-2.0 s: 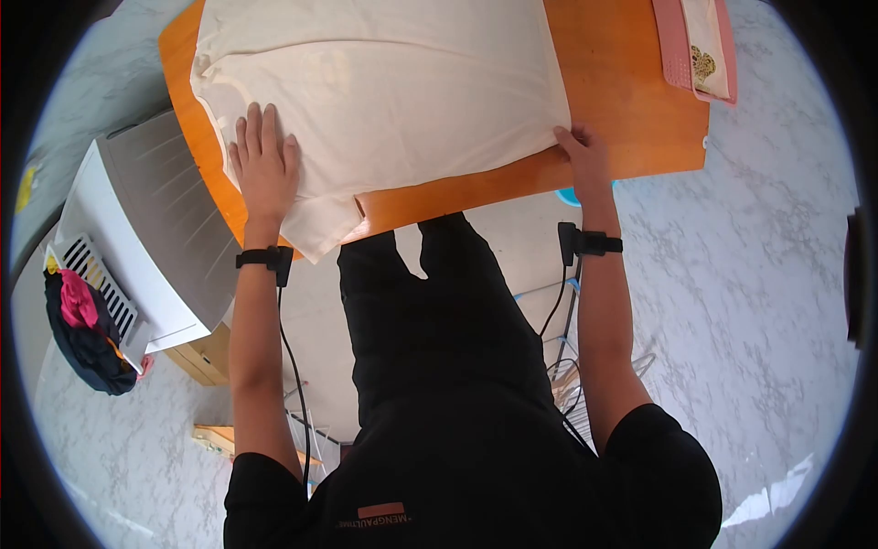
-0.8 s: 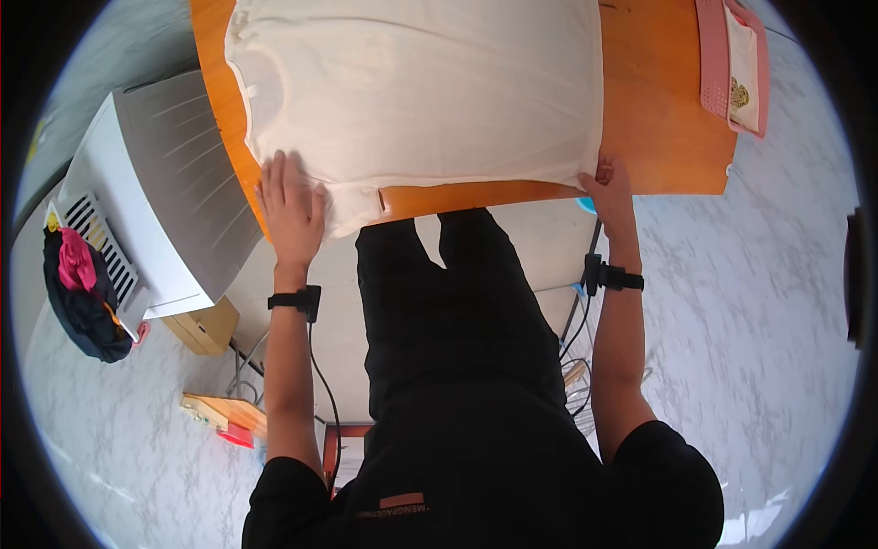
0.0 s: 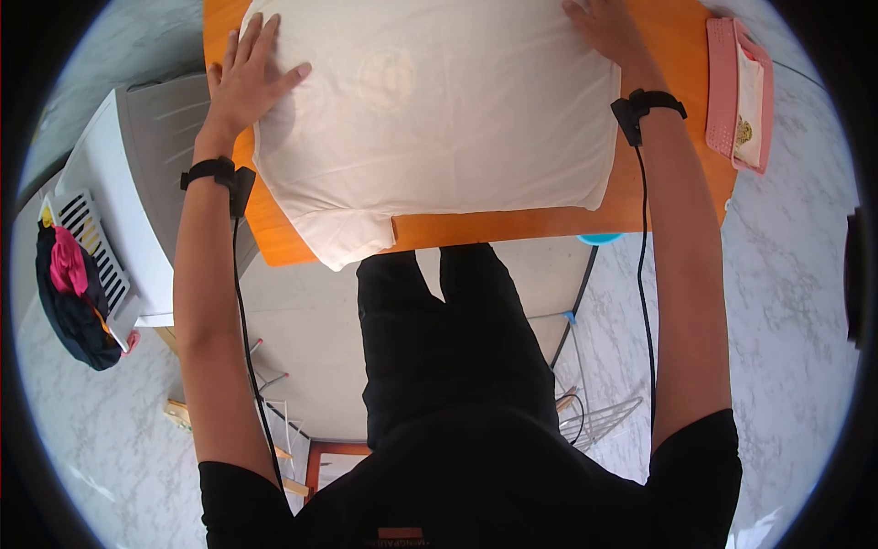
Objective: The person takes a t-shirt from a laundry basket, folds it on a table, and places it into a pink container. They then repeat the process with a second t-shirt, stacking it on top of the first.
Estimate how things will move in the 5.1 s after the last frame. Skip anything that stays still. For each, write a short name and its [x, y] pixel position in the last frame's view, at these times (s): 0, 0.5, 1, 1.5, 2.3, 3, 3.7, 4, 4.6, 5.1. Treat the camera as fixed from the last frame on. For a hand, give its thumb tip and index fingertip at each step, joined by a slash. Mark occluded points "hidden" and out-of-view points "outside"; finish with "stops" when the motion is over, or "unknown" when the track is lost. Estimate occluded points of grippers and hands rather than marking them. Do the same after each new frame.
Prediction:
cream t-shirt with Brooklyn logo: [432, 96] [433, 101] [433, 101] [434, 104] [434, 109] [434, 106] [435, 77] [438, 77] [409, 79] [387, 94]
left hand: [301, 65]/[278, 18] [307, 70]/[290, 22] [342, 232]/[302, 189] [341, 233]/[301, 189] [321, 243]/[318, 252] [304, 247]/[310, 231] [267, 120]/[280, 124] [266, 118]/[267, 103] [277, 115]/[270, 110] [276, 128]/[268, 114]
right hand: [570, 0]/outside [599, 44]/[608, 21] [588, 202]/[596, 202] [600, 209]/[601, 201] [598, 203]/[598, 200] [605, 202]/[598, 184] [607, 103]/[604, 101] [616, 106]/[612, 102] [429, 75]/[434, 71] [357, 71]/[364, 64]

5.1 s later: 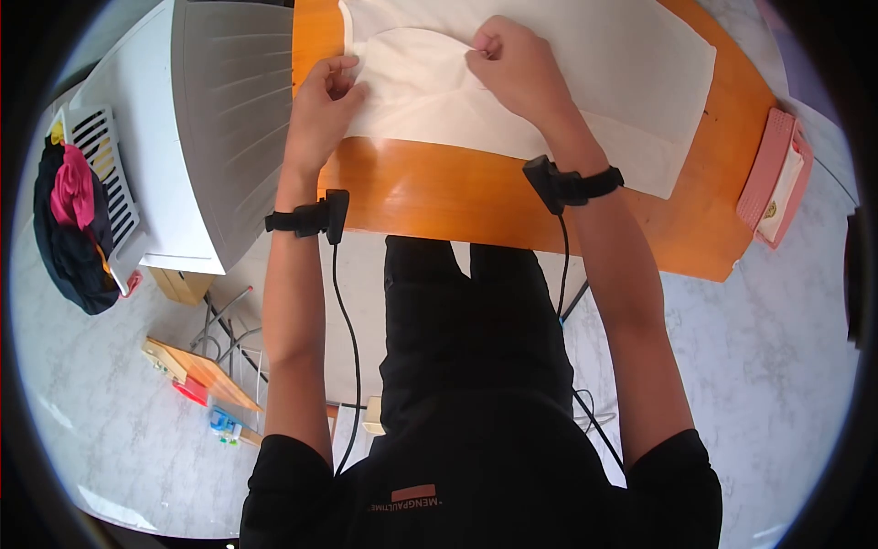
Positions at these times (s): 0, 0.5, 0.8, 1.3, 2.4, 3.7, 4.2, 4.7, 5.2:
cream t-shirt with Brooklyn logo: [494, 89] [479, 83] [489, 91] [532, 80] [561, 93] [546, 105] [547, 107] [546, 102] [539, 113]
left hand: [365, 85]/[356, 66] [372, 51]/[355, 46] [397, 39]/[396, 34] [367, 81]/[349, 67] [362, 89]/[362, 93] [375, 123]/[360, 99] [422, 138]/[396, 89] [431, 125]/[423, 78] [392, 107]/[381, 72]
right hand: [476, 57]/[483, 52] [483, 64]/[483, 45] [485, 68]/[482, 46] [581, 109]/[584, 95] [683, 172]/[682, 171] [673, 195]/[677, 192] [670, 183]/[671, 181] [626, 188]/[643, 179] [647, 199]/[653, 190]

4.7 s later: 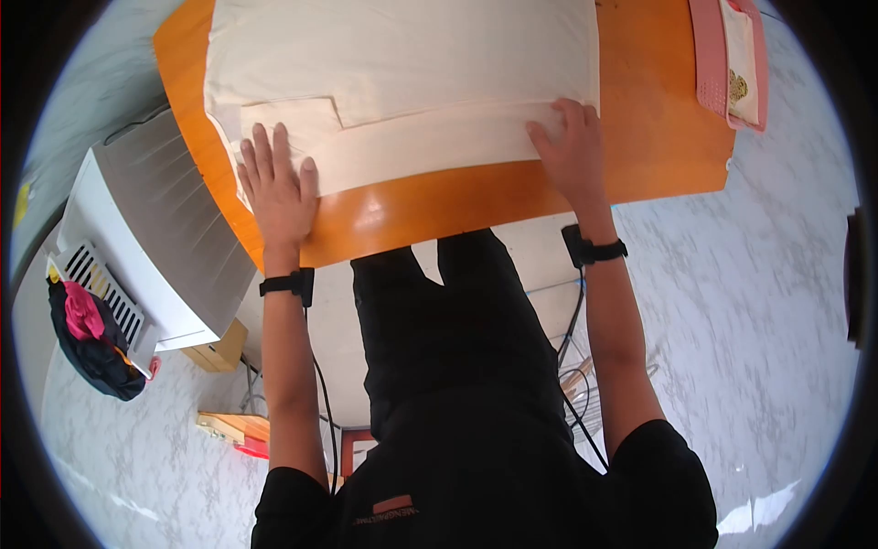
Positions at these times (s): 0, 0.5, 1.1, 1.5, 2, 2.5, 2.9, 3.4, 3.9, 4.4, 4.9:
cream t-shirt with Brooklyn logo: [405, 85] [399, 100] [403, 106] [406, 104] [409, 137] [408, 141] [408, 136] [393, 145] [394, 139] [401, 136] [394, 143]
left hand: [309, 161]/[281, 128] [265, 165]/[243, 143] [233, 20]/[224, 20] [216, 26]/[222, 20] [257, 209]/[260, 201] [264, 210]/[266, 201] [271, 205]/[266, 193] [258, 217]/[251, 189] [255, 214]/[258, 204] [216, 142]/[225, 150] [271, 184]/[253, 177]
right hand: [537, 128]/[554, 109] [565, 130]/[570, 116] [573, 7]/outside outside [605, 94]/[593, 88] [592, 91]/[591, 83] [593, 90]/[603, 83] [331, 196]/[323, 185] [337, 180]/[329, 177] [340, 176]/[334, 175] [416, 159]/[411, 147]

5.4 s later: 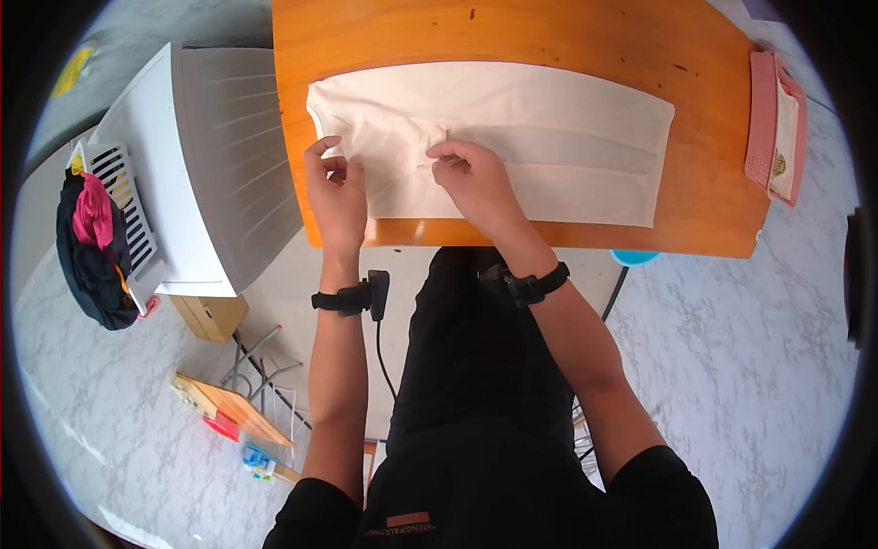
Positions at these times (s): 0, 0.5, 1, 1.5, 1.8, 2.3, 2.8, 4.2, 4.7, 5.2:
cream t-shirt with Brooklyn logo: [497, 143] [500, 137] [508, 143] [506, 144] [507, 144] [509, 143] [514, 144] [565, 127] [553, 127] [521, 134]
left hand: [357, 162]/[341, 144] [350, 165]/[342, 144] [382, 153]/[372, 97] [372, 164]/[366, 94] [371, 165]/[363, 93] [391, 149]/[381, 90] [394, 135]/[386, 94] [414, 130]/[400, 99] [416, 134]/[412, 111] [384, 172]/[410, 155]
right hand: [441, 168]/[433, 157] [500, 166]/[495, 152] [661, 157]/[664, 141] [666, 159]/[661, 145] [667, 159]/[659, 144] [639, 108]/[617, 89] [600, 140]/[622, 108] [655, 82]/[658, 40] [501, 272]/[497, 235] [461, 268]/[460, 221]

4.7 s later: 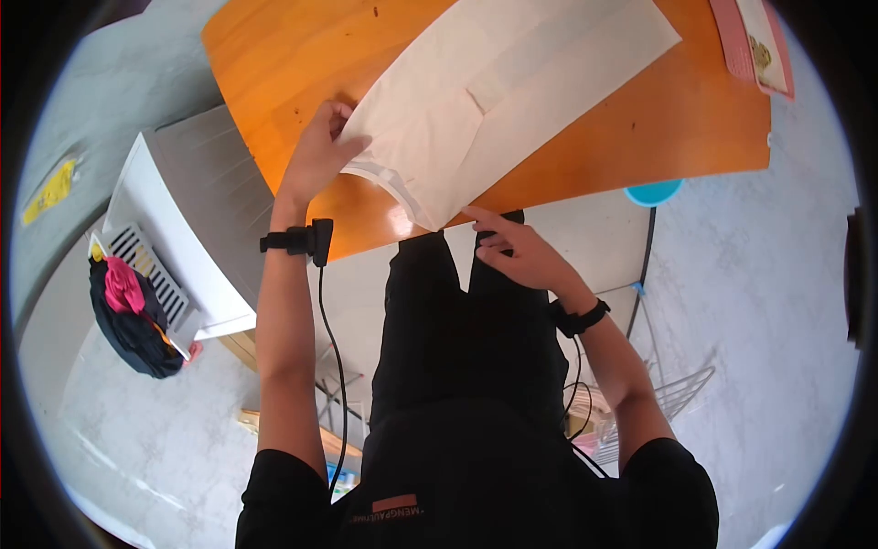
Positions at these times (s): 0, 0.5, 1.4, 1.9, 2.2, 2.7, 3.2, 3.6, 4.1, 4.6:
cream t-shirt with Brooklyn logo: [501, 85] [473, 103] [475, 112] [497, 91] [509, 75] [538, 44] [531, 51] [530, 46] [530, 70] [523, 95]
left hand: [366, 138]/[356, 120] [350, 181]/[369, 158] [338, 215]/[368, 205] [352, 150]/[374, 140] [439, 29]/[453, 42] outside outside outside [449, 39]/[439, 33] [455, 136]/[430, 122]
right hand: [487, 244]/[474, 208] [455, 249]/[438, 205] [483, 258]/[452, 238] [504, 221]/[480, 206] [572, 108]/[542, 95] [630, 80]/[591, 61] [626, 52]/[597, 37] [619, 38]/[592, 26] [609, 80]/[594, 71] [594, 136]/[596, 128]

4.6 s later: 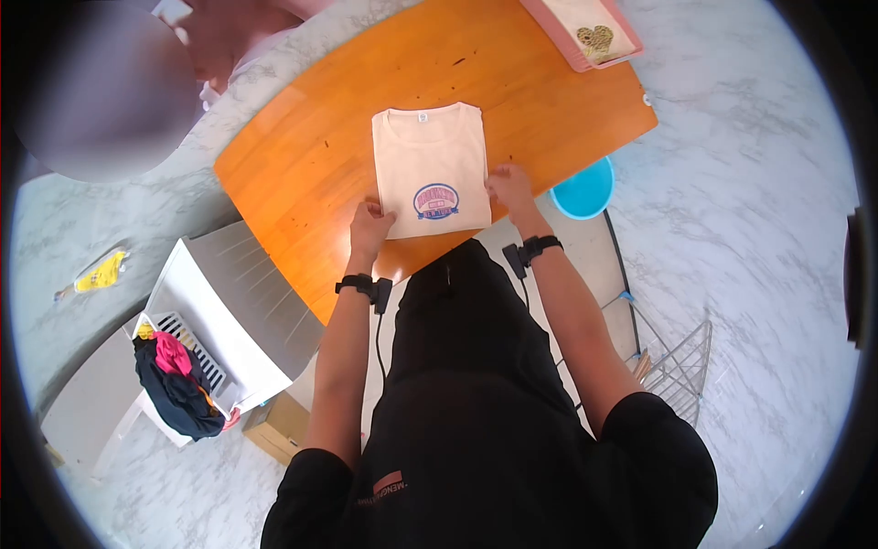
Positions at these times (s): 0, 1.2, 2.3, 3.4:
cream t-shirt with Brooklyn logo: [432, 170] [439, 196] outside [593, 11]
left hand: [395, 212]/[379, 208] [415, 243]/[407, 239] outside [569, 112]/[560, 112]
right hand: [487, 178]/[491, 172] [486, 228]/[486, 224] outside [605, 53]/[600, 50]

